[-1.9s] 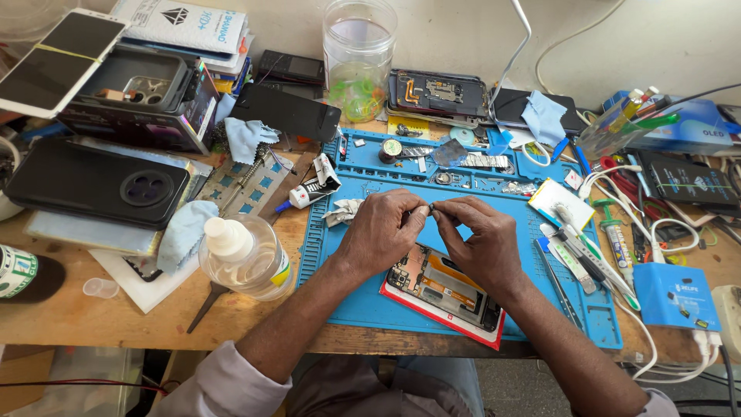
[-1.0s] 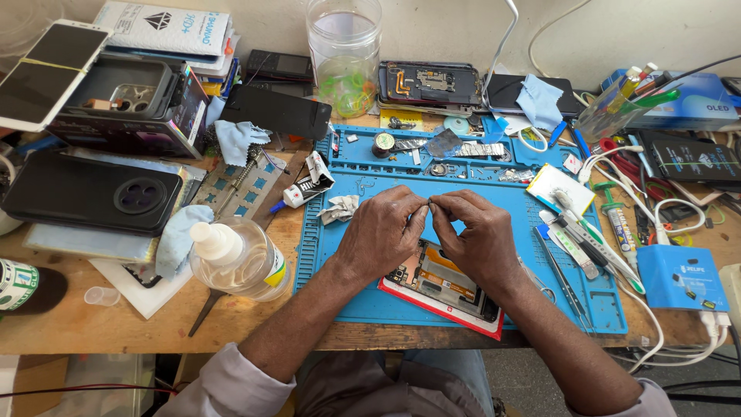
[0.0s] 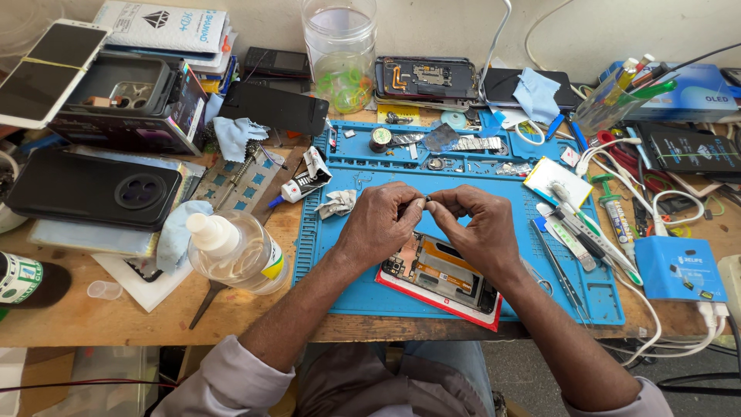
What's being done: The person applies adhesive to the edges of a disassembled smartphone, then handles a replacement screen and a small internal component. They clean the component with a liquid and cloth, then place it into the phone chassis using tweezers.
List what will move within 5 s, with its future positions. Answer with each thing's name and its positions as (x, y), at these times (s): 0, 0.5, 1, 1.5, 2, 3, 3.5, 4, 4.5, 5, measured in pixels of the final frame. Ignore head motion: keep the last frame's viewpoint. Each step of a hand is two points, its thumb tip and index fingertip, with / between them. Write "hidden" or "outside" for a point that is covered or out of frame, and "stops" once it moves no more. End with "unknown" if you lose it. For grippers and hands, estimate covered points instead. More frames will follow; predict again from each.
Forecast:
clear spray bottle with white nozzle: (234, 251) (234, 251) (234, 251) (234, 251) (234, 251) (328, 364) (326, 375) (323, 370) (249, 283) (245, 286)
tiny black and silver phone component: (425, 199) (425, 202) (406, 204) (403, 204) stops
tiny black square cap: (428, 199) (433, 202) (445, 206) (449, 212) (399, 230) (277, 274) (279, 274) (280, 274) hidden hidden
left hand: (421, 203)/(424, 207) (422, 203)/(421, 215) (402, 203)/(392, 210) (421, 207)/(418, 212) (316, 281)/(329, 279) (264, 278)/(277, 279) (273, 277)/(290, 287) (270, 274)/(285, 273) (210, 299)/(233, 309) (216, 233)/(205, 229)
right hand: (433, 206)/(432, 202) (437, 202)/(434, 206) (449, 207)/(447, 212) (453, 216)/(456, 209) (347, 268)/(339, 217) (336, 346)/(289, 264) (324, 353)/(292, 261) (327, 335)/(300, 228) (258, 253)/(259, 188) (322, 270)/(345, 186)

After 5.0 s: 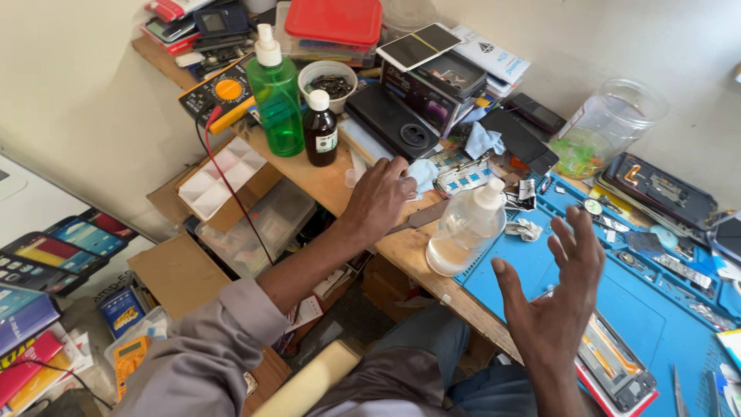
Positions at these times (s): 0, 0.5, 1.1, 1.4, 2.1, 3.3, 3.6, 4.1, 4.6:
light blue cleaning cloth: (421, 175) (421, 175) (414, 177) (439, 279) (531, 342) (621, 278) (658, 300) (691, 340) (725, 363)
tiny black square cap: hidden hidden hidden hidden hidden hidden (620, 256) (609, 281) (598, 304)
left hand: (413, 194)/(408, 187) (400, 177)/(401, 178) (406, 160)/(401, 160) (420, 251)/(420, 254) (498, 314)/(516, 328) (612, 249)/(611, 258) (627, 251)/(629, 257) (607, 298)/(607, 304) (556, 244)/(566, 240)
right hand: (495, 264)/(582, 213) (488, 288)/(521, 252) (496, 307)/(519, 274) (460, 299)/(472, 261) (524, 338)/(538, 328) (627, 279)/(622, 271) (669, 293)/(669, 278) (704, 334)/(706, 317) outside

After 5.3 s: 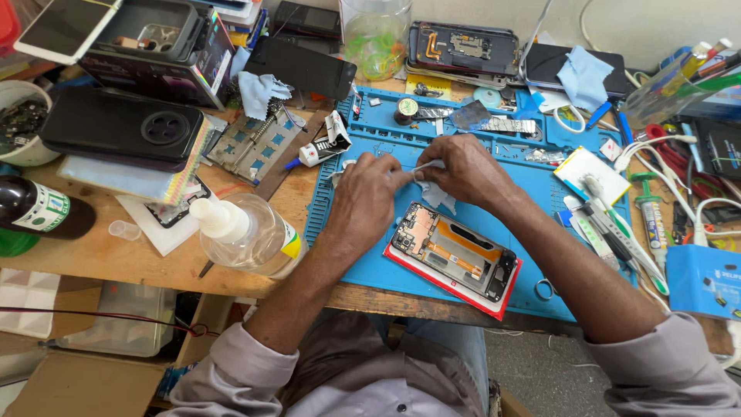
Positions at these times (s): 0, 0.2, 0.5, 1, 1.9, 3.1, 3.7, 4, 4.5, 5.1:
light blue cleaning cloth: (434, 189) (432, 190) (425, 184) (448, 188) (479, 177) (452, 187) (457, 180) (443, 188) (439, 186) (527, 177)
tiny black and silver phone component: (417, 178) (417, 178) (417, 178) (417, 178) hidden (424, 155) (430, 162) (426, 164) (424, 165) (419, 160)
left hand: (389, 183)/(411, 175) (394, 173)/(399, 153) (392, 166)/(400, 149) (406, 158)/(413, 143) (423, 175)/(422, 170) (421, 150)/(426, 157) (426, 165)/(430, 165) (424, 167)/(425, 165) (423, 165)/(427, 168) (414, 162)/(416, 167)
right hand: (418, 178)/(422, 168) (420, 174)/(424, 169) (415, 162)/(425, 162) (437, 162)/(432, 153) (473, 148)/(469, 142) (440, 163)/(441, 152) (451, 144)/(443, 147) (435, 163)/(438, 158) (435, 168)/(431, 157) (522, 173)/(524, 152)

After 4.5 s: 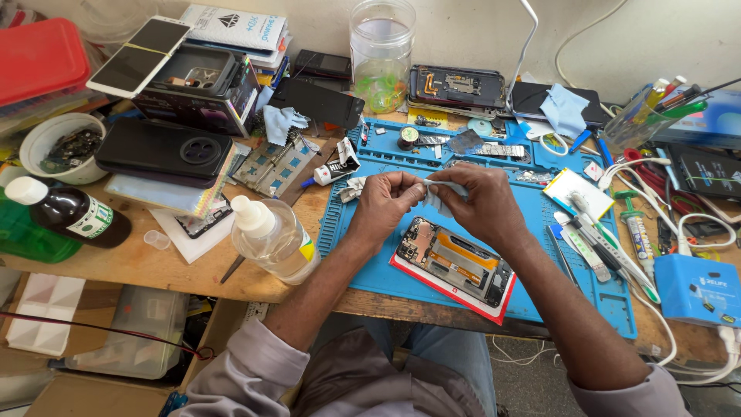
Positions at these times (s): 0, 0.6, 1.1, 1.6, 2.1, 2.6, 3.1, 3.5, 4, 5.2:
light blue cleaning cloth: (438, 197) (515, 190) (525, 195) stops
tiny black and silver phone component: (425, 184) (419, 180) (428, 191) (431, 186) (433, 191) (434, 194) stops
tiny black square cap: hidden (466, 213) (461, 201) (455, 189) (437, 190) (439, 192) stops
left hand: (424, 186)/(428, 189) (416, 183)/(418, 188) (424, 189)/(427, 193) (427, 185)/(427, 196) (430, 191)/(430, 199) (432, 193)/(434, 198) (436, 197)/(435, 204) (435, 197)/(435, 202) (430, 193)/(431, 201) (433, 205)/(436, 205)
right hand: (435, 188)/(431, 178) (515, 192)/(515, 173) (469, 216)/(471, 213) (458, 188)/(457, 191) (441, 190)/(441, 190) (449, 190)/(444, 187) (446, 198)/(443, 194) (449, 200)/(443, 193) (445, 204)/(442, 189) (444, 205)/(440, 194)

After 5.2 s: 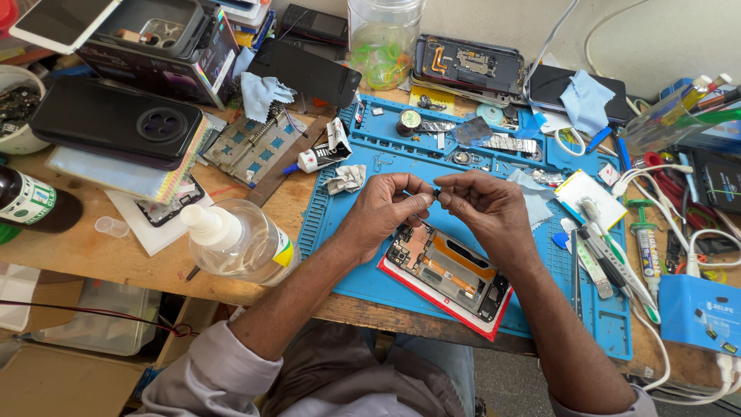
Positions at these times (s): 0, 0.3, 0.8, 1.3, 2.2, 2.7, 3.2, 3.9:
tiny black and silver phone component: (434, 192) (433, 191) (429, 181) (408, 172) (381, 279) (373, 302) (364, 329) (382, 293)
tiny black square cap: (439, 190) (441, 188) (451, 181) hidden hidden hidden hidden (410, 235)
left hand: (430, 200)/(433, 198) (428, 193)/(430, 198) (423, 184)/(424, 184) (402, 178)/(403, 183) (374, 282)/(367, 277) (359, 302)/(354, 291) (366, 337)/(351, 313) (376, 296)/(368, 286)
right hand: (442, 200)/(439, 187) (446, 194)/(444, 185) (458, 184)/(458, 176) (480, 174)/(478, 169) (479, 246)/(476, 240) (489, 245)/(486, 238) (507, 274)/(494, 260) (419, 252)/(416, 233)

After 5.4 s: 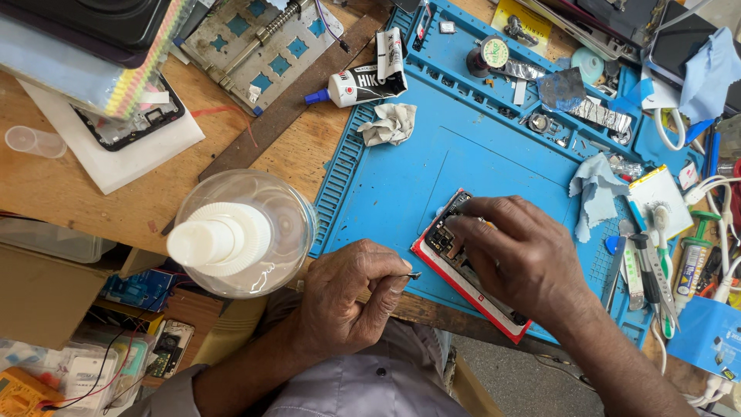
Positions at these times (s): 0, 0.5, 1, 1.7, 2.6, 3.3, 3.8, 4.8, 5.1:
tiny black and silver phone component: (415, 275) (416, 276) (415, 274) (413, 268) (423, 250) (420, 248) (417, 248) (419, 246) hidden
left hand: (406, 274)/(401, 267) (407, 277)/(402, 268) (404, 272)/(401, 266) (403, 269)/(398, 262) (414, 253)/(411, 245) (412, 249)/(408, 244) (410, 250)/(406, 240) (409, 248)/(406, 238) (422, 272)/(415, 272)
right hand: (465, 240)/(455, 221) (471, 243)/(452, 217) (474, 243)/(454, 216) (483, 238)/(465, 215) (466, 235)/(466, 221) (469, 213)/(472, 207) (463, 241)/(448, 214) (469, 238)/(451, 212) (472, 289)/(475, 256)

